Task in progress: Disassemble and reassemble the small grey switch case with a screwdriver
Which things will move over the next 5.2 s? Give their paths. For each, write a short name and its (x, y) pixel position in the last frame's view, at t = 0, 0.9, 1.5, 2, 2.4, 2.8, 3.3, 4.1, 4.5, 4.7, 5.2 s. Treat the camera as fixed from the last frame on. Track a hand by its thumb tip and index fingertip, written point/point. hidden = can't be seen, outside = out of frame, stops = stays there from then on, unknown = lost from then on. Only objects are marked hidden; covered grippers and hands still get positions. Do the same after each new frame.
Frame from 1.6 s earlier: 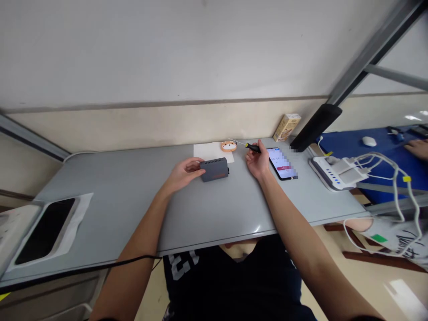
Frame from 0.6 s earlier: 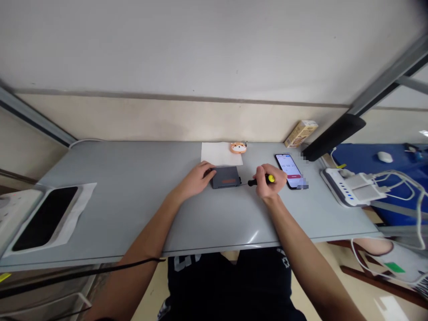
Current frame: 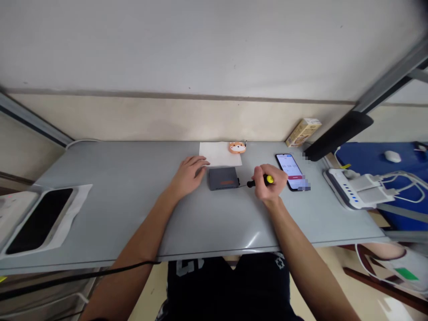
black and yellow screwdriver: (257, 183) (258, 180) (256, 181) (254, 183) (234, 188) (241, 188) (256, 183) (256, 183) (252, 185) (256, 182) (262, 180)
left hand: (205, 168)/(211, 166) (214, 173)/(220, 170) (213, 173)/(220, 170) (214, 173)/(220, 171) (214, 173)/(220, 171) (214, 173)/(220, 171) (228, 186)/(232, 178) (218, 175)/(224, 170) (217, 173)/(222, 172) (226, 184)/(228, 180) (208, 164)/(209, 163)
right hand: (255, 168)/(256, 184) (259, 164)/(256, 181) (258, 166)/(256, 182) (257, 168)/(254, 184) (235, 179)/(236, 191) (245, 174)/(245, 189) (258, 168)/(257, 184) (258, 168)/(257, 185) (254, 170)/(255, 187) (262, 167)/(256, 182) (268, 164)/(262, 180)

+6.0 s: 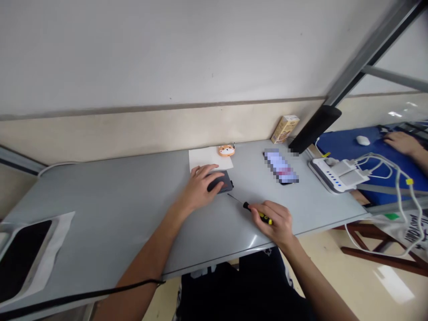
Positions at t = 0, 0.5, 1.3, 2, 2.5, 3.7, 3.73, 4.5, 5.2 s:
black and yellow screwdriver: (251, 209) (253, 208) (251, 200) (258, 198) (258, 196) (237, 165) (238, 165) (235, 171) (241, 168)
grey switch case body with circuit board: (219, 183) (221, 184) (212, 199) (219, 203) (215, 202) (217, 195) (218, 195) (202, 197) (218, 201)
grey switch case cover: (221, 181) (222, 182) (212, 199) (219, 203) (215, 201) (218, 194) (218, 194) (202, 197) (218, 200)
left hand: (220, 182)/(223, 177) (223, 187)/(227, 181) (217, 183)/(217, 186) (230, 191)/(230, 191) (203, 168)/(204, 169) (215, 192)/(215, 183) (214, 192)/(216, 183) (209, 179)/(214, 178) (218, 182)/(218, 180)
right hand: (254, 210)/(250, 211) (257, 208)/(251, 208) (258, 197)/(253, 194) (265, 196)/(259, 197) (266, 194)/(260, 196) (239, 150)/(240, 160) (239, 152)/(240, 162) (239, 159)/(240, 169) (246, 154)/(245, 163)

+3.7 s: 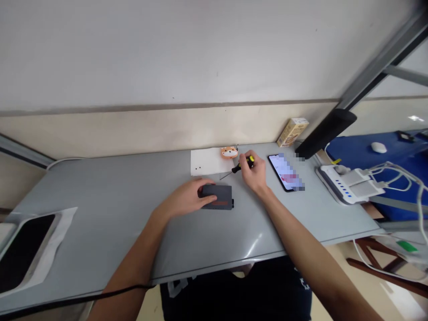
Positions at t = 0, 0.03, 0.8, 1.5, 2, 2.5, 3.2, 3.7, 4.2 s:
black and yellow screwdriver: (239, 168) (239, 168) (236, 175) (242, 171) (249, 163) (256, 162) (253, 176) (226, 190) (245, 178)
grey switch case body with circuit board: (217, 197) (217, 197) (201, 199) (217, 203) (217, 203) (217, 203) (218, 188) (217, 188) (215, 188)
grey switch case cover: (217, 196) (218, 196) (201, 199) (217, 203) (217, 202) (217, 202) (219, 187) (219, 186) (233, 184)
left hand: (214, 194)/(215, 185) (214, 195)/(216, 185) (209, 180)/(214, 180) (218, 184)/(218, 182) (208, 174)/(208, 175) (198, 173)/(200, 168) (217, 201)/(221, 176) (221, 202)/(222, 173) (216, 201)/(223, 178)
right hand: (242, 152)/(242, 163) (241, 154)/(242, 164) (241, 162)/(241, 172) (249, 157)/(247, 166) (259, 151)/(254, 160) (268, 149)/(262, 157) (258, 161)/(257, 172) (229, 183)/(231, 188) (251, 165)/(250, 176)

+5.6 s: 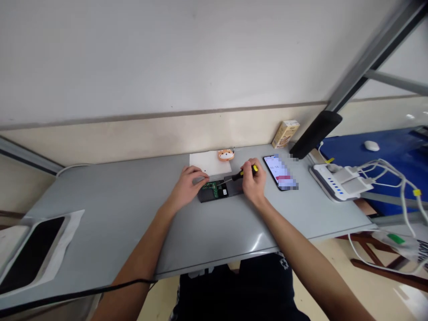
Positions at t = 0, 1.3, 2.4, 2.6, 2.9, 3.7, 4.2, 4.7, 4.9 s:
black and yellow screwdriver: (241, 174) (223, 166) (230, 163) stops
left hand: (209, 178)/(210, 179) (220, 197)/(221, 190) (218, 198)/(220, 190) (218, 197)/(220, 190) (218, 197)/(220, 190) (218, 196)/(220, 189) (218, 197)/(220, 189) (218, 197)/(221, 189) (206, 184)/(210, 180)
right hand: (246, 161)/(244, 172) (223, 157)/(219, 153) (236, 149)/(234, 157) (236, 147)/(231, 156) (237, 149)/(234, 157) (236, 147)/(231, 157) (235, 148)/(231, 155) (236, 149)/(234, 155) (236, 148)/(229, 155)

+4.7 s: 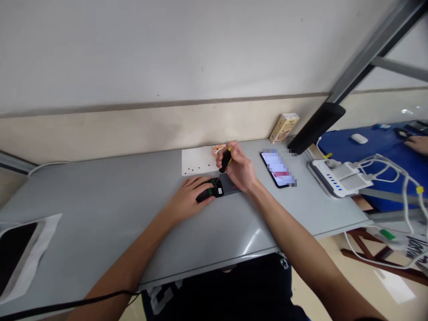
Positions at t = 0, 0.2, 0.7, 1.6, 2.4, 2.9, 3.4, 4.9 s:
left hand: (213, 197)/(216, 188) (199, 184)/(204, 179) (181, 173)/(182, 171) (183, 170)/(184, 172) (185, 173)/(187, 171) (215, 196)/(216, 189) stops

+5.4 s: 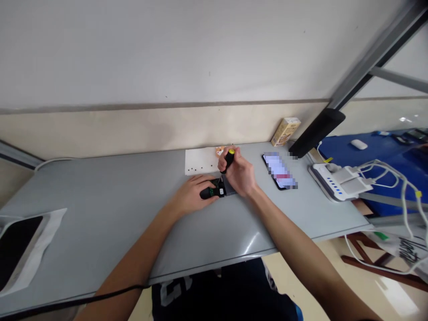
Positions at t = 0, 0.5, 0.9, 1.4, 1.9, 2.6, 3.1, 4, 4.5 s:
right hand: (235, 146)/(228, 154) (236, 146)/(226, 155) (231, 151)/(229, 157) (242, 145)/(229, 159) (241, 147)/(229, 161) (234, 151)/(226, 165) (231, 154)/(223, 167) (237, 150)/(227, 161) (237, 146)/(229, 155)

